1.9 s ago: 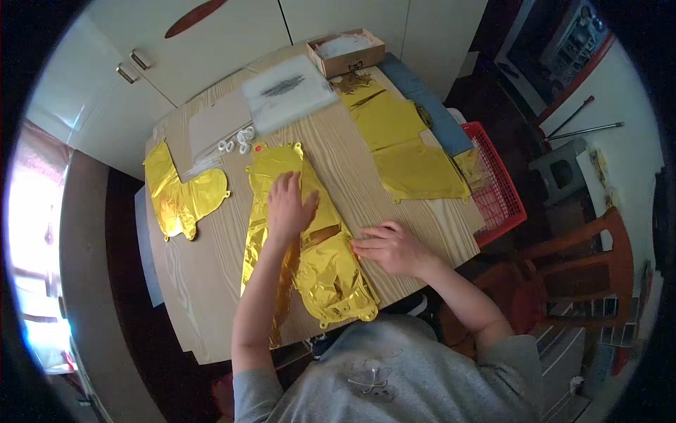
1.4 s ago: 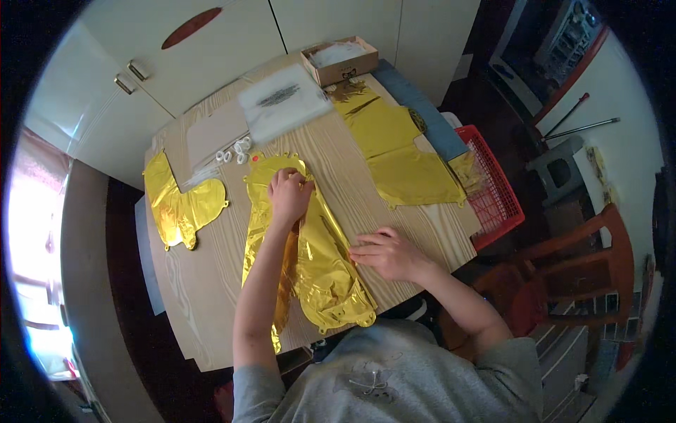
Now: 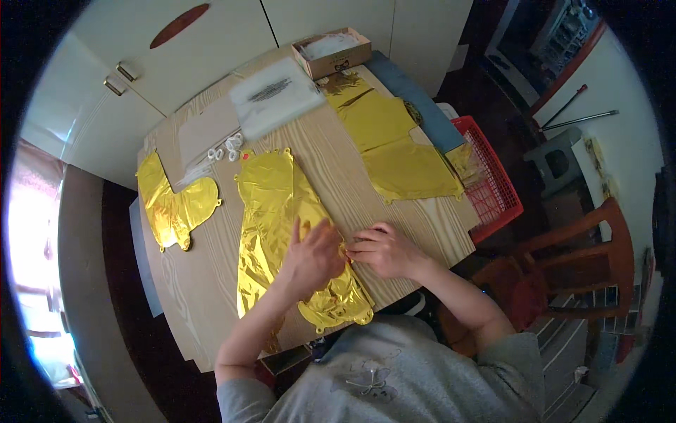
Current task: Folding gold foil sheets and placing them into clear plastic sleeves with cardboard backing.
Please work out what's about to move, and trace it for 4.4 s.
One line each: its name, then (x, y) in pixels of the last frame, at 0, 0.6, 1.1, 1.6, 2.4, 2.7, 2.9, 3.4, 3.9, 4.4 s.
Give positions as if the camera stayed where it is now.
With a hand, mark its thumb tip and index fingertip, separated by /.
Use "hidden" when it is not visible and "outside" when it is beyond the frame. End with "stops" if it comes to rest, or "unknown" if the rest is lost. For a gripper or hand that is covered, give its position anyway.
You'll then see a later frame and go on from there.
left hand: (340, 264)/(336, 237) (340, 255)/(336, 227) (329, 226)/(316, 194) (319, 194)/(305, 169) (325, 219)/(298, 157) unknown
right hand: (363, 259)/(352, 254) (361, 260)/(353, 255) (361, 260)/(353, 255) (360, 259)/(355, 256) (365, 257)/(351, 257) (354, 233)/(337, 232) (361, 242)/(344, 243) (377, 260)/(358, 262) (350, 220)/(331, 218) (363, 237)/(347, 241)

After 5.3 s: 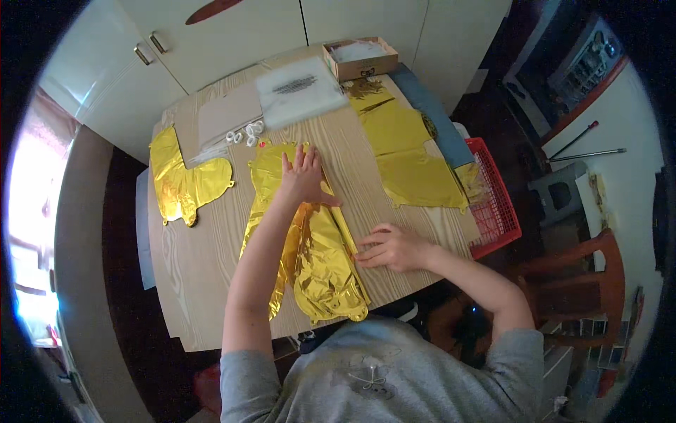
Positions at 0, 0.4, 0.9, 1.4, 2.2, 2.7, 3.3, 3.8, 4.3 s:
left hand: (337, 205)/(313, 150) (289, 212)/(269, 184) (298, 260)/(280, 226) (306, 250)/(289, 216) (306, 249)/(288, 216) (299, 301)/(292, 280) (292, 301)/(277, 279) (259, 305)/(241, 306) (311, 286)/(302, 286)
right hand: (381, 262)/(363, 264) (362, 232)/(351, 215) (323, 222)/(323, 186) (322, 227)/(323, 188) (320, 232)/(317, 197) (330, 220)/(328, 192) (330, 220)/(329, 189) (292, 254)/(281, 239) (294, 233)/(293, 220)

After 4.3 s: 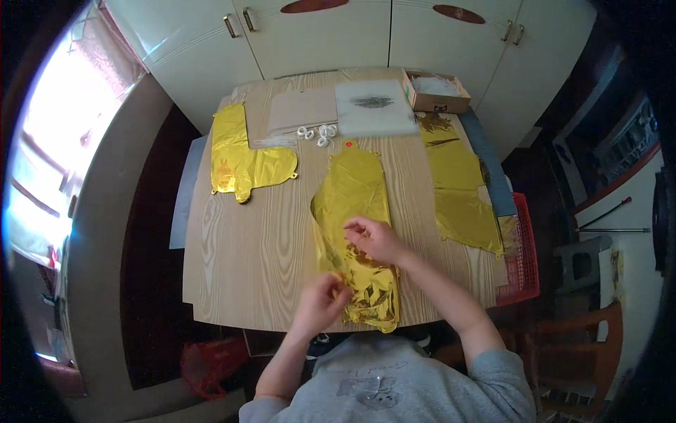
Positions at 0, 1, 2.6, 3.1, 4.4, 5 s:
left hand: (348, 291)/(339, 289) (334, 227)/(326, 201) unknown
right hand: (345, 238)/(346, 226) (364, 239)/(361, 238) (363, 241)/(363, 240) (363, 243)/(361, 241) (347, 262)/(331, 259) (353, 285)/(332, 284)

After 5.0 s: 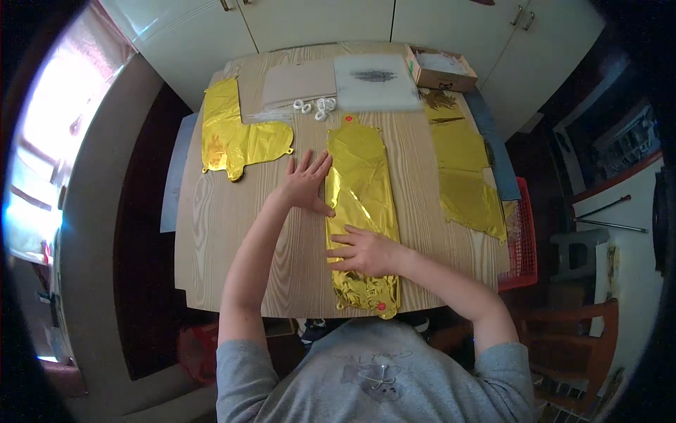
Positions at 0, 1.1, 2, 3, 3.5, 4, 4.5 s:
gold foil letter balloon: (361, 215) (361, 212) (361, 223) (361, 225) stops
left hand: (329, 218)/(326, 155) (335, 211)/(333, 182) (331, 211)/(321, 175) (339, 245)/(344, 216) unknown
right hand: (352, 268)/(331, 266) (348, 281)/(331, 272) (369, 303)/(353, 289) (400, 316)/(390, 324) (414, 312)/(396, 318) (411, 315)/(396, 321) (410, 319)/(398, 324)

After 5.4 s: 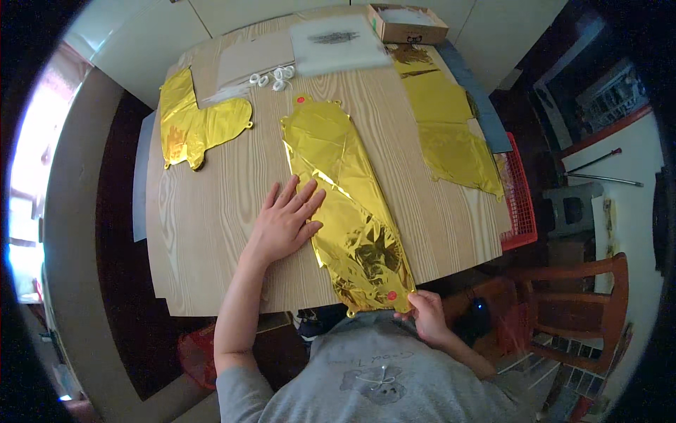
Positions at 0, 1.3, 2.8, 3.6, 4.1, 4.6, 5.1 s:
right hand: (411, 292)/(396, 301) (333, 238)/(314, 215) (334, 236)/(315, 226) (335, 235)/(317, 225) (335, 235)/(318, 225) (335, 236)/(324, 224) (335, 237)/(324, 223)

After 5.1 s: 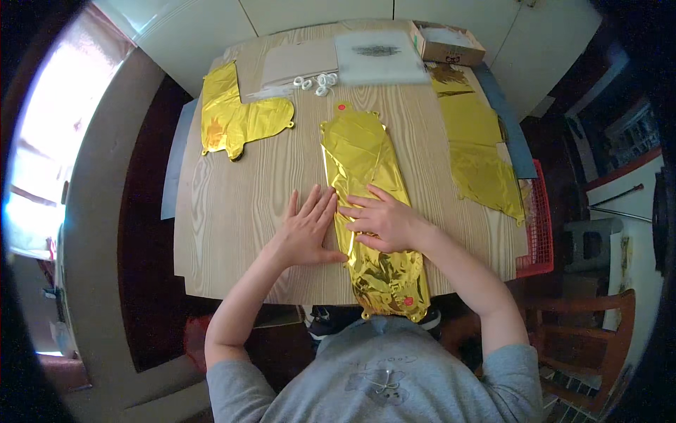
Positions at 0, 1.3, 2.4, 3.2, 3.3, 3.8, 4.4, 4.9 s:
printed cardboard backing card: (299, 61) (299, 61) (293, 61) (296, 59) (297, 57) (266, 32) (250, 176) (250, 235)
left hand: (343, 259)/(331, 193) (333, 206)/(321, 146) (336, 76)/(330, 70) (336, 70)/(329, 69) (334, 67)/(329, 66) (217, 19)/(221, 22) (304, 239)/(282, 218) (302, 277)/(262, 224)
right hand: (360, 241)/(351, 226) (360, 240)/(352, 229) (359, 251)/(349, 237) (356, 248)/(351, 238) (357, 249)/(351, 238) (357, 247)/(347, 230) (299, 259)/(291, 187) (299, 270)/(275, 237)

